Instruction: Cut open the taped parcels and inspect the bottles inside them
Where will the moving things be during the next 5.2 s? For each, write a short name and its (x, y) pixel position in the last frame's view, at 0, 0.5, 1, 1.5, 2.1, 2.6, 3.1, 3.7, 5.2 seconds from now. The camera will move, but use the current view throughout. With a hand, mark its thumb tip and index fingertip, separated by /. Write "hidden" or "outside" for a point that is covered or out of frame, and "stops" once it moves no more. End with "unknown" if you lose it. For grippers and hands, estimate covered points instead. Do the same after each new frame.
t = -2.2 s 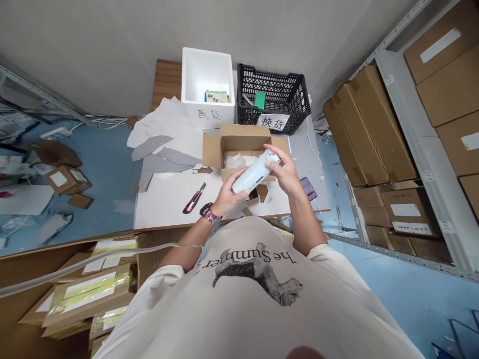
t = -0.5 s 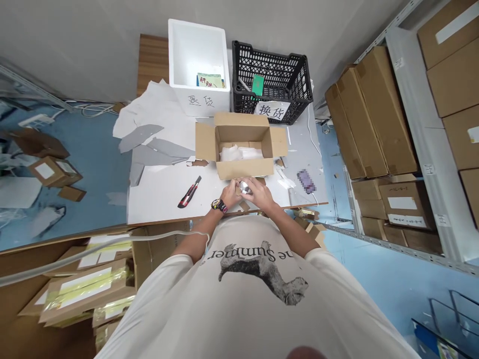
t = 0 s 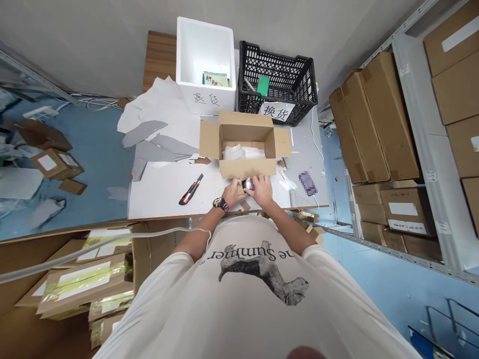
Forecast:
light blue bottle package with green and white sides: (248, 184) (249, 186) (246, 189) (248, 190) (248, 191) (250, 194) (292, 117) (250, 80) (253, 85)
left hand: (246, 194)/(242, 186) (250, 193)/(241, 188) (245, 197)/(245, 181) (246, 197)/(244, 184) (245, 197)/(246, 186) (244, 201)/(248, 190) (281, 129)/(287, 113) (248, 87)/(249, 68) (213, 154)/(221, 153)
right hand: (245, 187)/(251, 182) (249, 193)/(253, 179) (248, 197)/(245, 180) (273, 186)/(265, 189) (244, 194)/(247, 191) (247, 195)/(255, 188) (290, 127)/(301, 110) (248, 88)/(245, 77) unknown

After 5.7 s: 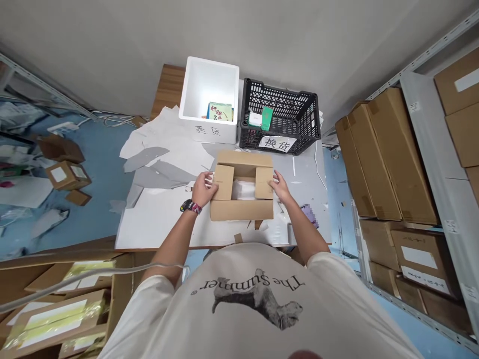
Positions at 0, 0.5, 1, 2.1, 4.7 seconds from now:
open cardboard box with white padding: (242, 185) (242, 188) (244, 192) (371, 304) hidden
right hand: (268, 181)/(272, 170) (263, 207)/(265, 193) (264, 220)/(271, 201) outside/(377, 349) (208, 202)/(208, 181)

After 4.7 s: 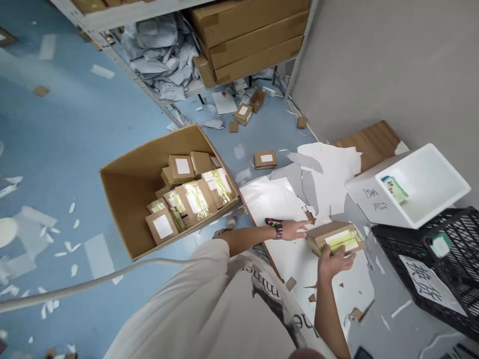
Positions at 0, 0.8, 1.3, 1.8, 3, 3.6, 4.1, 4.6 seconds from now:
small yellow-taped parcel: (162, 226) (149, 225) (192, 218) (253, 207) (319, 215) stops
small yellow-taped parcel: (180, 168) (180, 168) (180, 168) (180, 168) hidden (183, 169) (179, 162) (258, 179)
left hand: (307, 241)/(314, 230) (167, 213)/(154, 219) unknown
right hand: (323, 242)/(341, 231) (191, 203)/(190, 195) (203, 207)/(205, 200) (240, 226)/(266, 204) (208, 189)/(207, 184) (221, 194)/(222, 190) (210, 184)/(211, 179) (257, 189)/(275, 179)

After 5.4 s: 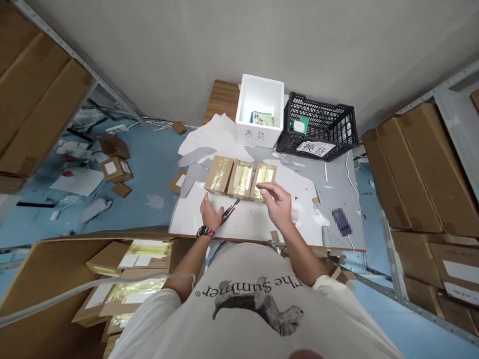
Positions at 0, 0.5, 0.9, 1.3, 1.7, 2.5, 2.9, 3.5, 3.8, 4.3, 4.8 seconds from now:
small yellow-taped parcel: (263, 181) (263, 181) (263, 181) (263, 181) (263, 181) (268, 187) (285, 201) (285, 205) (282, 215) stops
red and black utility knife: (229, 211) (230, 211) (230, 210) (230, 209) (225, 208) (218, 212) stops

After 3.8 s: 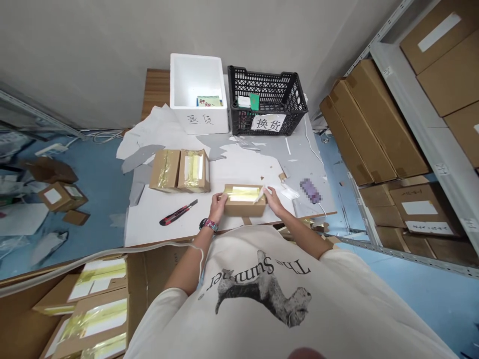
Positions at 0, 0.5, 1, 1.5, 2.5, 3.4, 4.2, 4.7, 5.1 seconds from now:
small yellow-taped parcel: (245, 199) (245, 202) (245, 203) (246, 203) (243, 198) (239, 198) (237, 199) (234, 200) (231, 201)
red and black utility knife: (177, 213) (177, 213) (177, 213) (177, 213) (177, 213) (177, 213) (192, 217) (218, 206) (239, 196)
scrap of clear tape: hidden hidden (275, 197) (270, 201) (259, 172) stops
right hand: (264, 189)/(264, 189) (256, 202)/(254, 195) (286, 187)/(283, 181) (273, 197)/(272, 200) (259, 201)/(260, 190) (255, 202)/(257, 190) (258, 196)/(256, 190) unknown

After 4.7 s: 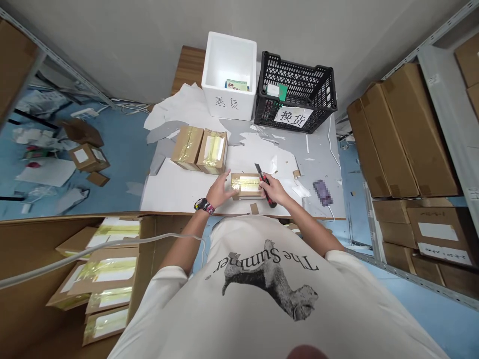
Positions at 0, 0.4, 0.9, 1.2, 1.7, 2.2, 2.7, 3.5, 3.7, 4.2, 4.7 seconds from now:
red and black utility knife: (229, 188) (252, 183) (257, 184) (281, 186) (291, 188) (312, 193) (284, 194) (287, 190) (283, 184) (284, 199) (276, 191)
left hand: (237, 190)/(231, 172) (242, 196)/(238, 172) (241, 199)/(238, 175) (241, 198)/(238, 175) (240, 198)/(237, 175) (241, 197)/(240, 174) (261, 187)/(266, 173) (261, 184)/(267, 175) (261, 186)/(268, 174) (262, 182)/(268, 178) (263, 182)/(268, 178)

